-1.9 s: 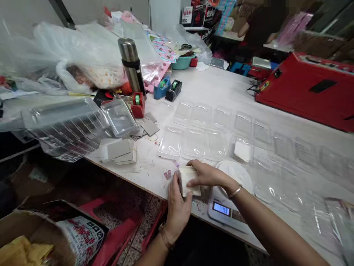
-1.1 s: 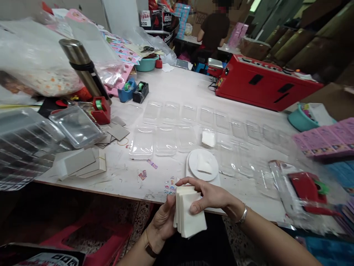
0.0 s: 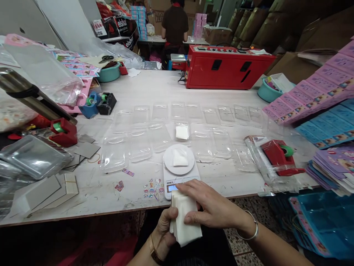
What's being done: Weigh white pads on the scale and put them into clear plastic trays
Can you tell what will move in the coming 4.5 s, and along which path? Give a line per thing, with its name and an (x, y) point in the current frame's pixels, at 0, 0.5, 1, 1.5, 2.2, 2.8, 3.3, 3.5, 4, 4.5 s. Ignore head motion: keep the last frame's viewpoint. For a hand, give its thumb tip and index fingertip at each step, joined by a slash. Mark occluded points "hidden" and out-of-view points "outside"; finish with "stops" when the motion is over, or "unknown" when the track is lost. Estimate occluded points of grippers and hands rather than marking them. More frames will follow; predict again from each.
thick stack of white pads: (186, 218) (187, 218) (192, 222) (181, 217) (172, 200) (173, 177) (118, 219) (124, 226) (183, 234) (183, 231)
left hand: (178, 212)/(194, 211) (182, 213)/(198, 197) (187, 215)/(201, 206) (171, 212)/(191, 209) (162, 197)/(179, 174) (164, 170)/(178, 159) (94, 227)/(139, 179) (103, 234)/(143, 186) (178, 228)/(193, 204) (179, 226)/(192, 202)
right hand: (184, 224)/(174, 189) (188, 199)/(188, 203) (198, 206)/(192, 207) (186, 197)/(188, 203) (180, 148)/(182, 151) (180, 147)/(180, 144) (208, 161)/(207, 164) (209, 178)/(209, 183) (190, 217)/(183, 215) (189, 213)/(186, 218)

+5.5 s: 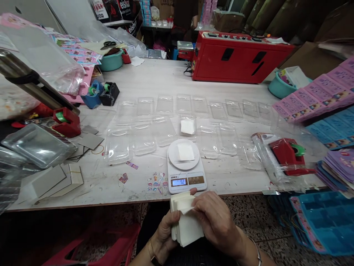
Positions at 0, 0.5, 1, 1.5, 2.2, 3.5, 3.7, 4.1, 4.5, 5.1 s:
thick stack of white pads: (186, 220) (176, 208) (179, 169) (167, 172) (149, 228) (182, 214) (183, 211) (182, 197) (177, 188) (179, 168)
thin white pad: hidden (189, 166) (187, 151) (186, 152) (186, 152) (186, 152) (186, 152) (186, 152) hidden hidden
thin white pad: hidden hidden hidden hidden hidden hidden hidden hidden (184, 158) (187, 151)
left hand: (181, 212)/(197, 192) (168, 205)/(185, 186) (172, 159)/(183, 152) (157, 167)/(173, 152) (136, 228)/(159, 188) (179, 211)/(189, 183) (176, 205)/(189, 182) (172, 188)/(190, 177) (170, 180)/(183, 175) (173, 159)/(185, 152)
right hand: (197, 209)/(193, 215) (192, 153)/(195, 156) (187, 141)/(187, 145) (198, 138)/(198, 139) (226, 186)/(225, 189) (195, 202)/(187, 202) (194, 199)/(187, 200) (191, 183)/(185, 187) (189, 147)/(192, 150) (186, 140)/(187, 143)

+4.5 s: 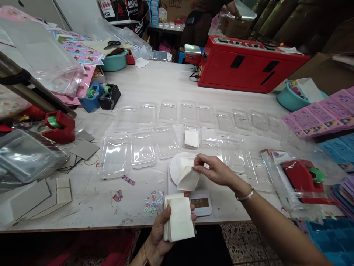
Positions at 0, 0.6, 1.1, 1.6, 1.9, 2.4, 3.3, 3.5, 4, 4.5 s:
thick stack of white pads: (179, 218) (183, 192) (123, 234) (114, 246) (128, 241) (147, 241) (182, 194) (182, 191) (182, 192) (183, 194)
thin white pad: (189, 179) (191, 168) (190, 169) (190, 169) (190, 169) (190, 169) hidden hidden hidden hidden
left hand: (171, 206)/(187, 201) (176, 183)/(189, 169) (99, 246)/(140, 187) (85, 262)/(131, 197) (105, 249)/(143, 198) (132, 237)/(161, 203) (173, 183)/(191, 175) (174, 180)/(189, 174) (176, 183)/(190, 182) (178, 184)/(189, 181)
right hand: (195, 167)/(197, 170) (190, 155)/(192, 159) (224, 163)/(222, 165) (231, 188)/(229, 191) (205, 184)/(202, 185) (194, 167)/(192, 158) (186, 165)/(186, 157) (185, 166)/(186, 159) (189, 173)/(186, 164) (188, 172)/(186, 168)

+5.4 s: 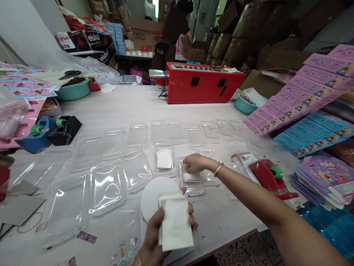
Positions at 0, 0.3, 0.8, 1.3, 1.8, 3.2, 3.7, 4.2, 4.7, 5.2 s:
thick stack of white pads: (175, 222) (194, 188) (195, 189) outside outside outside (151, 245) outside outside outside
left hand: (163, 210)/(185, 195) (187, 176)/(198, 177) (188, 179)/(198, 180) outside/(186, 242) outside/(175, 243) outside/(149, 236) (137, 237)/(160, 208) outside/(78, 261) outside/(88, 265) outside/(170, 259)
right hand: (191, 172)/(189, 171) (189, 170)/(187, 171) (192, 163)/(191, 167) (179, 262)/(171, 253) outside (162, 190)/(164, 192) (162, 184)/(160, 179) (210, 215)/(210, 218) (214, 227)/(214, 229) outside

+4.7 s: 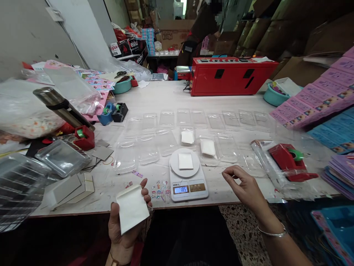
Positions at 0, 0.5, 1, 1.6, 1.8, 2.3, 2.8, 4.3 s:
thick stack of white pads: (132, 208) (182, 206) (185, 205) (185, 204) (185, 201) (179, 196) (179, 181) (131, 213)
thin white pad: hidden hidden hidden hidden hidden (189, 170) (186, 160) (185, 161)
left hand: (119, 208)/(142, 182) (176, 197)/(191, 186) (182, 200)/(195, 181) (179, 195)/(192, 180) (175, 188)/(193, 180) (173, 185)/(185, 185) (171, 172)/(183, 164) (116, 212)/(141, 186)
right hand: (225, 174)/(224, 177) (186, 188)/(180, 186) (191, 191)/(187, 195) (192, 190)/(188, 193) (194, 188)/(189, 193) (192, 157)/(194, 161) (186, 150)/(187, 153) (215, 164)/(215, 169)

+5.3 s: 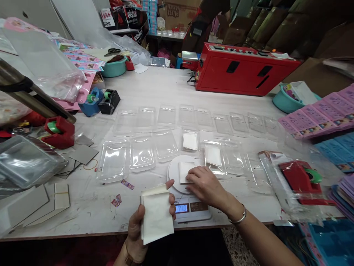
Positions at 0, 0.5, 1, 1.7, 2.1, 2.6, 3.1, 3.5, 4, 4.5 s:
thick stack of white pads: (157, 215) (156, 213) (156, 215) (177, 209) (172, 220) (140, 256) (156, 227) (182, 198) (184, 200) hidden
small bunch of white pads: (186, 172) (186, 172) (186, 172) (186, 172) (186, 172) (186, 172) (186, 172) (186, 171) (188, 171) (240, 156)
thin white pad: (186, 172) (186, 172) (186, 173) (196, 174) (175, 218) hidden hidden hidden hidden hidden
left hand: (143, 207)/(169, 182) (144, 205)/(168, 185) (142, 209)/(167, 189) (170, 194)/(185, 188) (165, 205)/(183, 196) (131, 256)/(151, 212) (141, 224)/(170, 190) (177, 193)/(190, 178) (179, 195)/(193, 181) unknown
right hand: (188, 184)/(188, 183) (188, 179)/(189, 184) (189, 177)/(189, 183) (204, 177)/(202, 181) (187, 239)/(180, 244) outside/(160, 265) (195, 169)/(191, 160) (183, 168)/(187, 165) (185, 172)/(185, 170) (237, 153)/(240, 154)

